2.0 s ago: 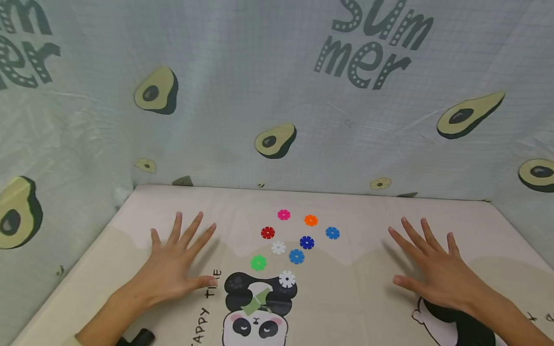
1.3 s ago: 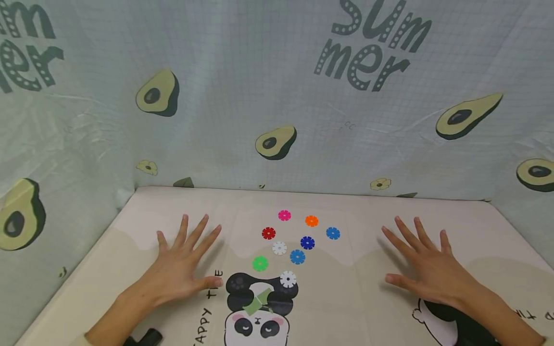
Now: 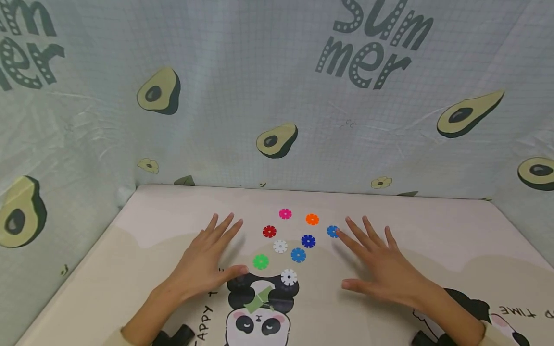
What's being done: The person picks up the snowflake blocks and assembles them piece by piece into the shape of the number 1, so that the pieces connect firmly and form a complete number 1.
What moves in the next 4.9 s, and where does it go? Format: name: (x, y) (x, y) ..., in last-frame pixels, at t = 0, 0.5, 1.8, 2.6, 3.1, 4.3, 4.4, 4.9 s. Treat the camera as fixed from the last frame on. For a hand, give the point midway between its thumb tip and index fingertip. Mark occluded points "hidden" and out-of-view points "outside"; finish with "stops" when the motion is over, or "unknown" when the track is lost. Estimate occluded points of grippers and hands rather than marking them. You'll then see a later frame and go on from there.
green snowflake block: (261, 261) (261, 261) (260, 263) (264, 266) (264, 267) (269, 264) (270, 265) (272, 268)
white snowflake block: (289, 277) (289, 277) (288, 278) (290, 279) (291, 271) stops
left hand: (241, 243) (253, 245) (260, 261) (261, 266) (263, 267) (267, 262) (268, 263) (269, 268)
right hand: (335, 257) (310, 259) (282, 276) (284, 279) (283, 272) (286, 262) (286, 262) (286, 266)

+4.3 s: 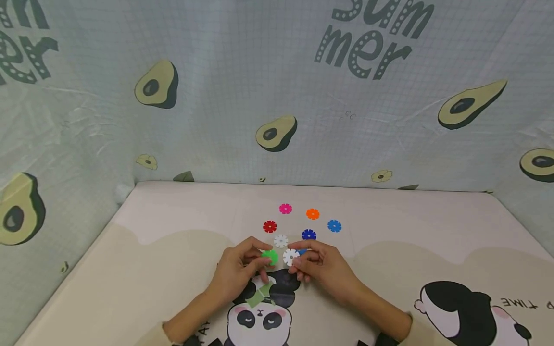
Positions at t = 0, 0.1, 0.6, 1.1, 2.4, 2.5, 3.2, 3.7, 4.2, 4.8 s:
green snowflake block: (270, 258) (271, 259) (273, 262) (277, 261) (280, 265) (280, 265) (279, 261) (274, 268) (272, 270) (270, 265)
white snowflake block: (291, 258) (290, 259) (290, 262) (289, 263) (289, 267) (289, 267) (289, 263) (286, 267) (284, 267) (283, 264)
left hand: (268, 255) (269, 257) (270, 261) (272, 261) (275, 268) (275, 268) (273, 263) (278, 271) (280, 269) (281, 266)
right hand: (287, 255) (287, 256) (287, 260) (286, 261) (285, 266) (285, 266) (287, 262) (286, 263) (285, 262) (301, 246)

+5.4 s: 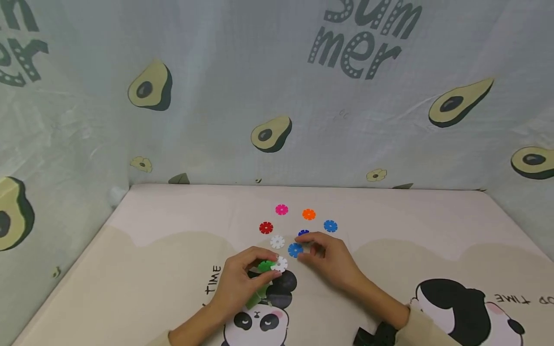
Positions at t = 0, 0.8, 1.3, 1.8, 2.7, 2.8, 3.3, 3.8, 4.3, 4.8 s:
light blue snowflake block: (295, 250) (296, 253) (298, 254) (301, 256) (302, 253) (302, 251) (301, 248) (296, 254) (293, 258) (291, 261)
right hand: (294, 249) (291, 253) (292, 254) (292, 256) (298, 250) (299, 249) (298, 247) (295, 251) (292, 257) (289, 260)

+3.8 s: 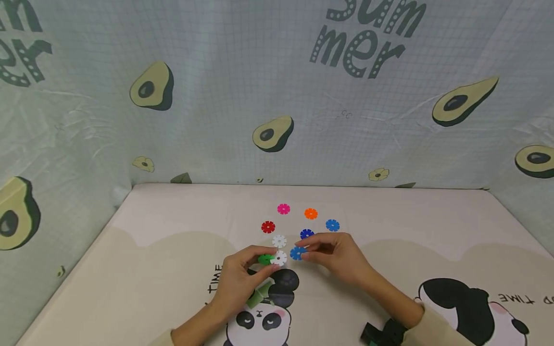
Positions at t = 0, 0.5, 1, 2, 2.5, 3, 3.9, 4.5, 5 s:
light blue snowflake block: (298, 254) (295, 258) (293, 261) (290, 267) (291, 264) (292, 262) (291, 265) (289, 264) (288, 261)
left hand: (275, 259) (276, 260) (276, 262) (277, 266) (277, 264) (278, 263) (284, 267) (283, 264) (282, 260)
right hand: (297, 251) (294, 257) (291, 260) (288, 267) (289, 264) (292, 261) (291, 263) (309, 234) (303, 234)

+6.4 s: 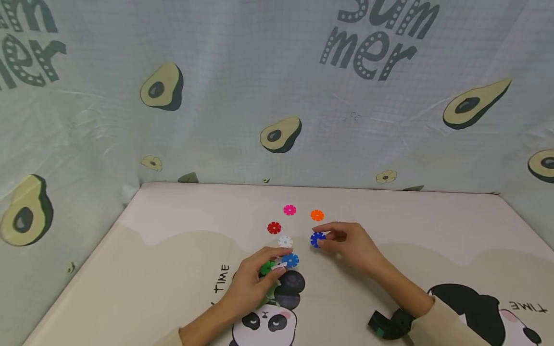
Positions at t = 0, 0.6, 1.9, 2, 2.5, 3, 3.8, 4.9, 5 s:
white snowflake block: (279, 264) (279, 264) (281, 269) (281, 269) (280, 272) (281, 272) (281, 270) (270, 273) (270, 273)
light blue snowflake block: (291, 260) (291, 261) (293, 266) (293, 266) (293, 270) (294, 270) (294, 268) (281, 271) (281, 272)
dark blue snowflake block: (318, 239) (311, 255) (306, 264) (306, 264) (304, 268) (305, 268) (306, 267) (294, 274) (294, 274)
left hand: (286, 259) (286, 259) (289, 264) (289, 265) (290, 269) (290, 269) (290, 266) (290, 275) (290, 275)
right hand: (312, 239) (306, 252) (302, 262) (302, 262) (301, 266) (300, 266) (303, 262) (296, 269) (296, 270)

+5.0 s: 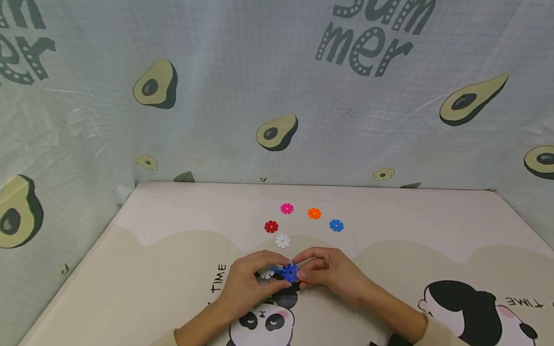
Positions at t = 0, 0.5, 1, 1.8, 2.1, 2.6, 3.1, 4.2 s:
light blue snowflake block: (336, 225) (336, 225) (336, 225) (337, 226) (337, 226) (340, 227) (335, 230) (309, 261)
right hand: (293, 269) (296, 265) (320, 235) (333, 223) (332, 226) (332, 227) (332, 228) (306, 257)

